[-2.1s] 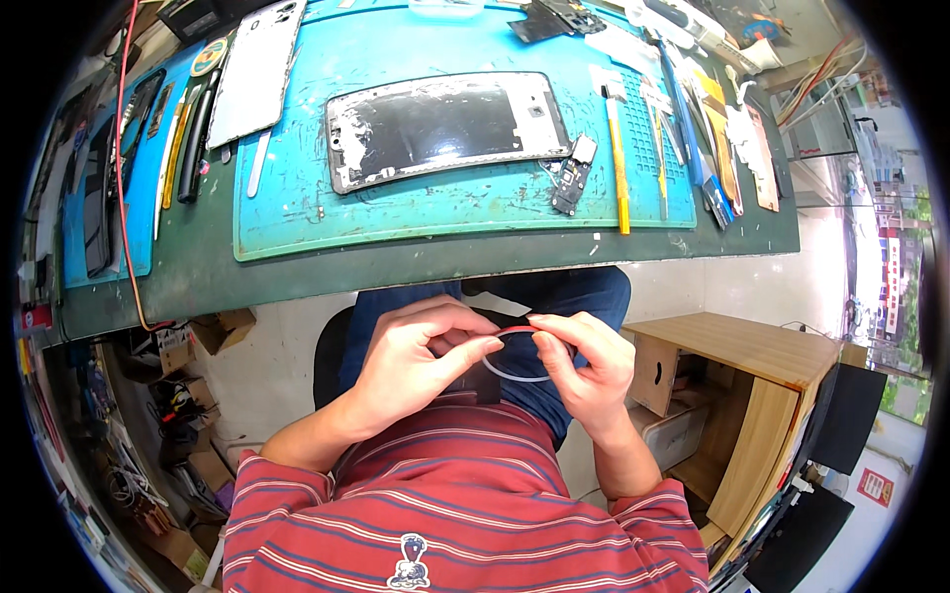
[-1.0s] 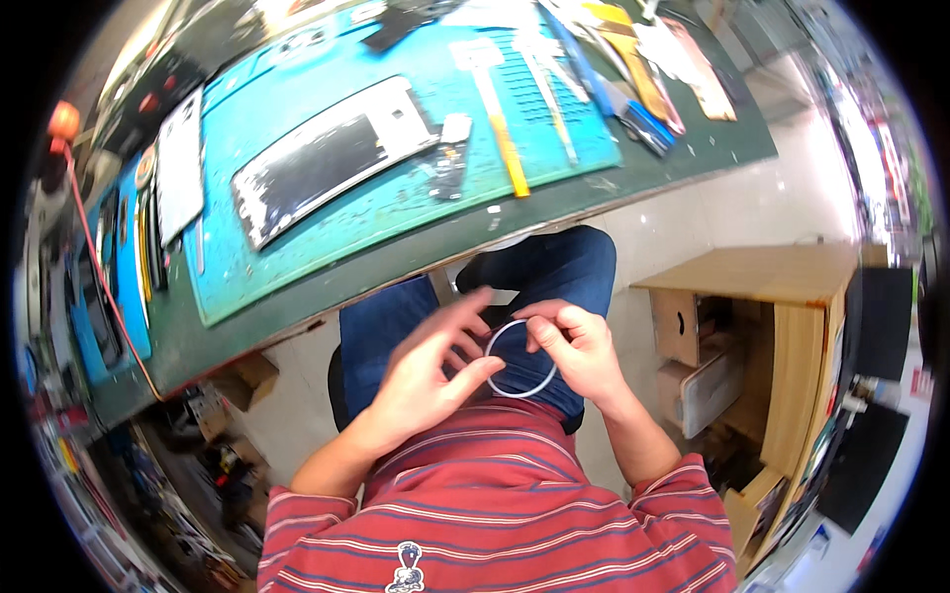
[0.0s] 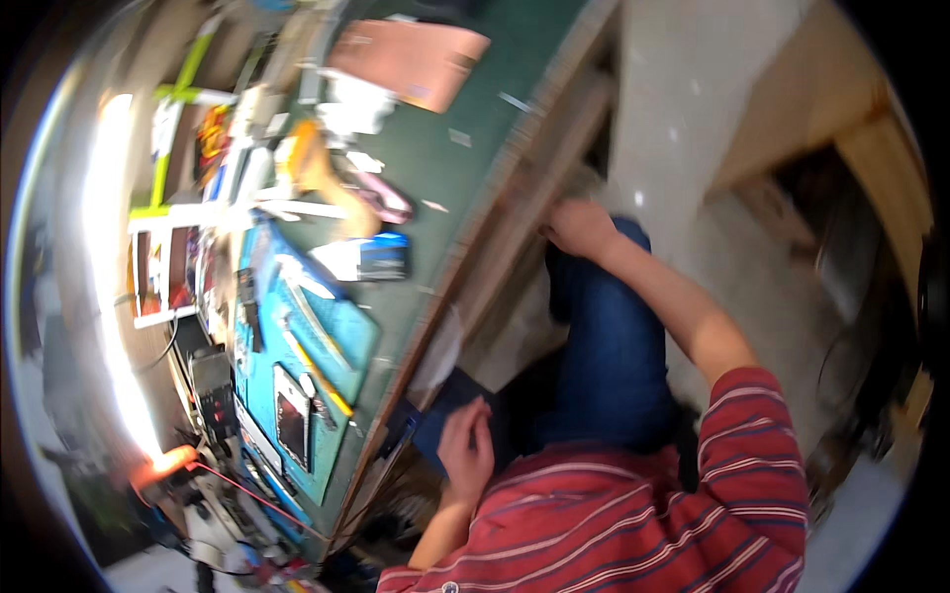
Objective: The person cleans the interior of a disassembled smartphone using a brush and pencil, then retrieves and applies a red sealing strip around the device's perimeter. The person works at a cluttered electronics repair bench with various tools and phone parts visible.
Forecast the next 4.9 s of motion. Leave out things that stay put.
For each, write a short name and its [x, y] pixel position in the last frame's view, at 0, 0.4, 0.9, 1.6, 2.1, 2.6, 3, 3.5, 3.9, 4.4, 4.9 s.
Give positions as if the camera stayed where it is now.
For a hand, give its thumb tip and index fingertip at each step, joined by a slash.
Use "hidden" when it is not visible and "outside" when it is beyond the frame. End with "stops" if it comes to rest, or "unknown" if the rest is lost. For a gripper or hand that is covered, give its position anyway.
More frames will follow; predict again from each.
full roll of red adhesive tape: hidden hidden hidden hidden hidden hidden hidden [543, 393] [564, 416] [578, 472] [584, 472]
clear plastic wrapper bag: hidden hidden hidden hidden hidden hidden hidden [546, 386] [573, 415] [576, 476] [582, 476]
left hand: [480, 423]/[477, 406] [337, 410]/[277, 409] [364, 485]/[313, 492] [471, 483]/[462, 469] [480, 478]/[473, 464] [487, 468]/[473, 454] [479, 468]/[473, 451] [499, 413]/[520, 386] [522, 435]/[532, 398] [556, 456]/[541, 445] [562, 470]/[553, 459]
right hand: [549, 232]/[553, 228] [517, 377]/[522, 376] [349, 316]/[337, 288] [382, 270]/[375, 250] [400, 270]/[393, 249] [408, 267]/[401, 248] [436, 263]/[427, 244] [584, 411]/[556, 416] [622, 398]/[616, 374] [572, 458]/[567, 452] [572, 463]/[576, 452]

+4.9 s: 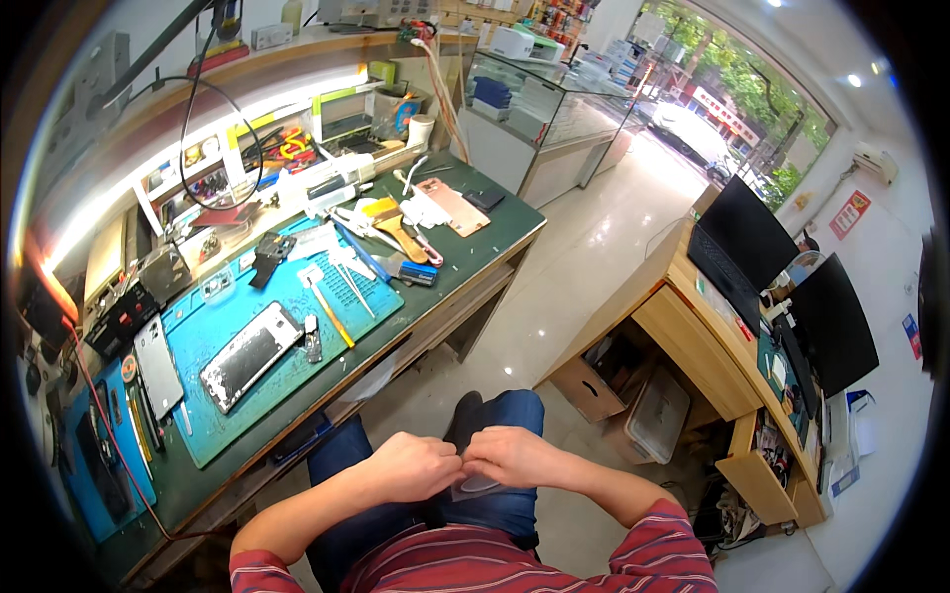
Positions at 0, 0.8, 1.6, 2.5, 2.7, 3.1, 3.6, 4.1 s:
full roll of red adhesive tape: [477, 480] [542, 390] [485, 448] [489, 445] [460, 445] [475, 468] [516, 415] [530, 421]
clear plastic wrapper bag: [475, 485] [528, 403] [475, 457] [483, 459] [461, 451] [473, 473] [508, 428] [522, 427]
left hand: [460, 478]/[449, 473] [432, 477]/[432, 473] [449, 437]/[446, 444] [430, 449]/[443, 437] [433, 444]/[436, 438] [449, 458]/[440, 452] [442, 483]/[439, 475] [399, 360]/[403, 364]
right hand: [468, 470]/[469, 464] [572, 349]/[560, 357] [485, 428]/[483, 404] [487, 407]/[477, 395] [476, 416]/[472, 410] [460, 449]/[459, 445] [538, 371]/[531, 378] [557, 388]/[549, 395]

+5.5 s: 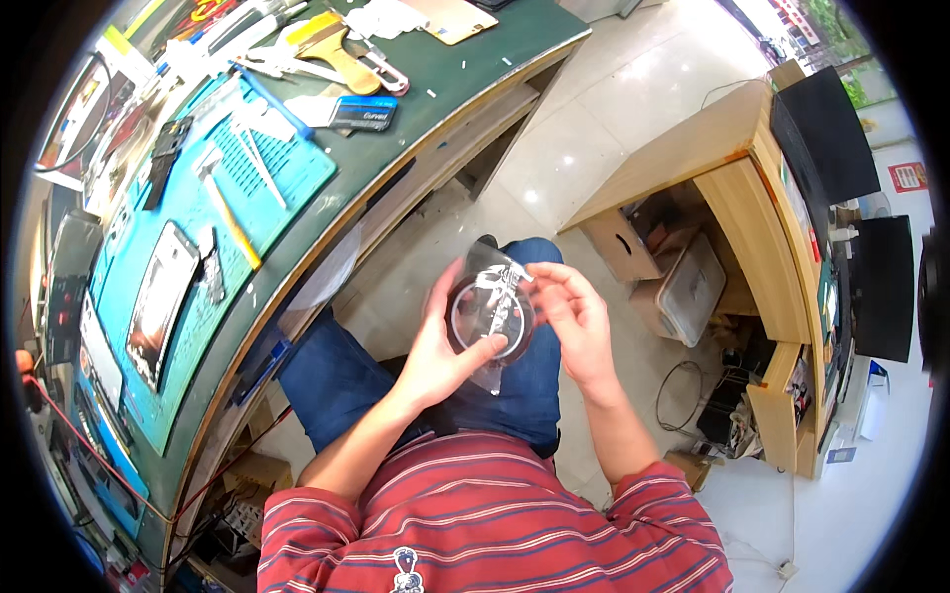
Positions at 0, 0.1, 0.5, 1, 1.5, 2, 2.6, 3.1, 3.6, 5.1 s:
full roll of red adhesive tape: [490, 317] [477, 323] [457, 333] [462, 326] [469, 342] [471, 340] [468, 330] [472, 331] [451, 340] [453, 374]
clear plastic wrapper bag: [491, 313] [480, 323] [456, 330] [458, 316] [462, 332] [465, 333] [459, 320] [462, 323] [447, 333] [453, 376]
left hand: [502, 343]/[459, 264] [488, 346]/[447, 270] [459, 345]/[414, 282] [469, 349]/[466, 334] [466, 343]/[470, 342] [469, 344]/[467, 340] [455, 331]/[459, 330] [443, 333]/[449, 334] [451, 352]/[451, 353] [441, 376]/[437, 377]
right hand: [549, 285]/[531, 262] [533, 302]/[520, 278] [508, 334]/[505, 301] [489, 358]/[479, 333] [481, 363]/[476, 338] [481, 361]/[480, 341] [483, 358]/[477, 336] [478, 363]/[470, 339] [462, 369]/[462, 346] [463, 372]/[471, 364]

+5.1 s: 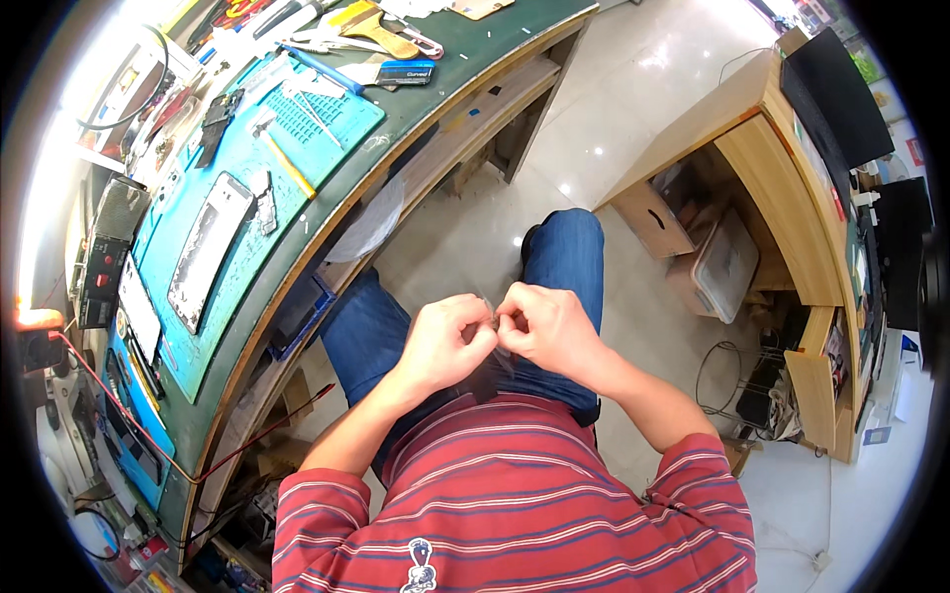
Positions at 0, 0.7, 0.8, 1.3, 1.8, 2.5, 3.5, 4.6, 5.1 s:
full roll of red adhesive tape: [494, 323] [487, 276] [479, 273] [481, 280] [469, 274] [447, 287] [468, 288] [463, 325] [434, 301]
clear plastic wrapper bag: [494, 326] [475, 270] [472, 268] [480, 274] [475, 272] [447, 282] [504, 270] [517, 321] [556, 252]
left hand: [482, 325]/[478, 327] [489, 309]/[474, 268] [478, 304]/[474, 277] [469, 306]/[475, 298] [447, 292]/[460, 287] [448, 301]/[460, 300] [480, 329]/[468, 288] [435, 310]/[445, 304] [399, 295]/[406, 287]
right hand: [504, 322]/[512, 314] [512, 280]/[514, 268] [512, 276]/[511, 263] [558, 241]/[550, 228] [501, 277]/[517, 247] [545, 265]/[567, 276] [490, 294]/[481, 301] [543, 294]/[539, 297] [598, 237]/[587, 235]

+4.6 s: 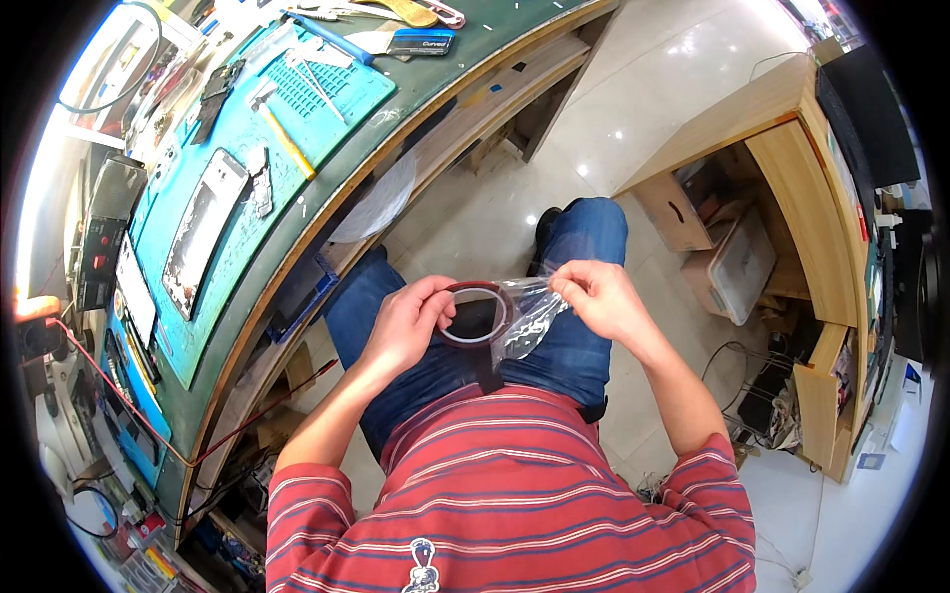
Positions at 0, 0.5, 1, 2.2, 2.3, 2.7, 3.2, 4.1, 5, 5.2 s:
full roll of red adhesive tape: [472, 313] [442, 286] [471, 295] [372, 372] [373, 364] [355, 346] [323, 354] [291, 339] [273, 340] [264, 329]
clear plastic wrapper bag: [528, 311] [573, 240] hidden hidden hidden hidden hidden hidden hidden hidden
small yellow-handled brush with white bristles: [283, 135] [283, 135] [283, 135] [283, 135] [283, 110] [329, 43] [324, 56] stops
left hand: [443, 295]/[454, 290] [406, 277]/[414, 270] [444, 302]/[447, 298] [364, 399]/[371, 384] [370, 406]/[373, 387] [335, 375]/[371, 364] [333, 385]/[307, 343] [297, 352]/[262, 335] [277, 354]/[244, 337] [270, 347]/[241, 335]
right hand: [558, 286]/[554, 287] [619, 229]/[607, 225] [501, 130]/[491, 136] [324, 144]/[300, 99] [316, 124]/[287, 93] [368, 47]/[358, 17] [358, 343]/[319, 332] [313, 332]/[281, 312] [287, 323]/[250, 303] [283, 319]/[245, 294]

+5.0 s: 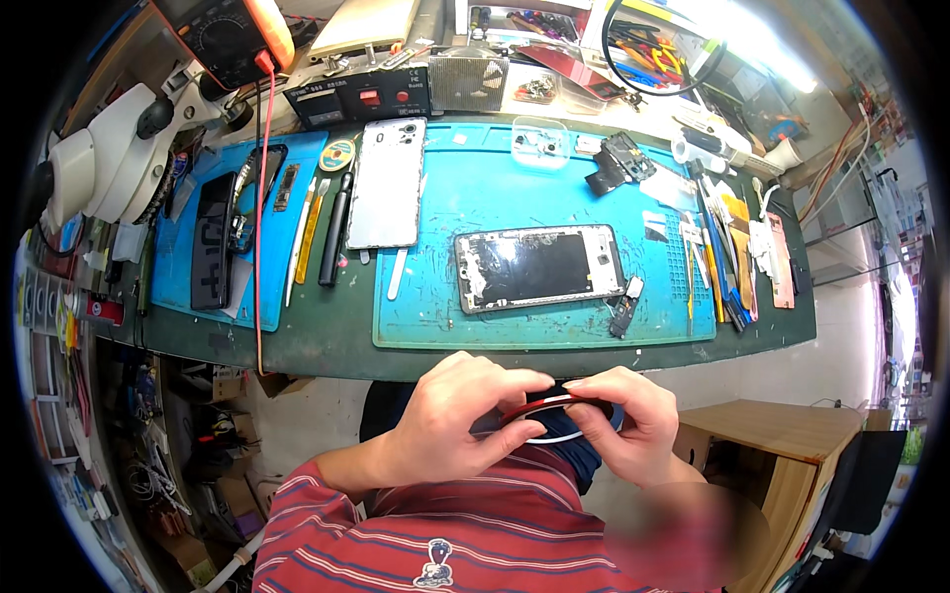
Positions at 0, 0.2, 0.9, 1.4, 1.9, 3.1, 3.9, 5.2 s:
full roll of red adhesive tape: [552, 417] [546, 399] [544, 396] [545, 393] [542, 410] [556, 414] [553, 405] [551, 426]
left hand: [526, 416]/[534, 395] [522, 405]/[527, 387] [514, 393]/[516, 364] [528, 399]/[539, 377] [523, 416]/[528, 401] [501, 410]/[521, 389] [500, 406]/[514, 388] [501, 418]/[506, 402]
right hand: [565, 411]/[570, 384] [558, 402]/[564, 368] [564, 392]/[572, 357] [561, 400]/[567, 377] [554, 416]/[549, 388] [554, 378]/[550, 366] [544, 383]/[546, 369] [541, 402]/[541, 388]

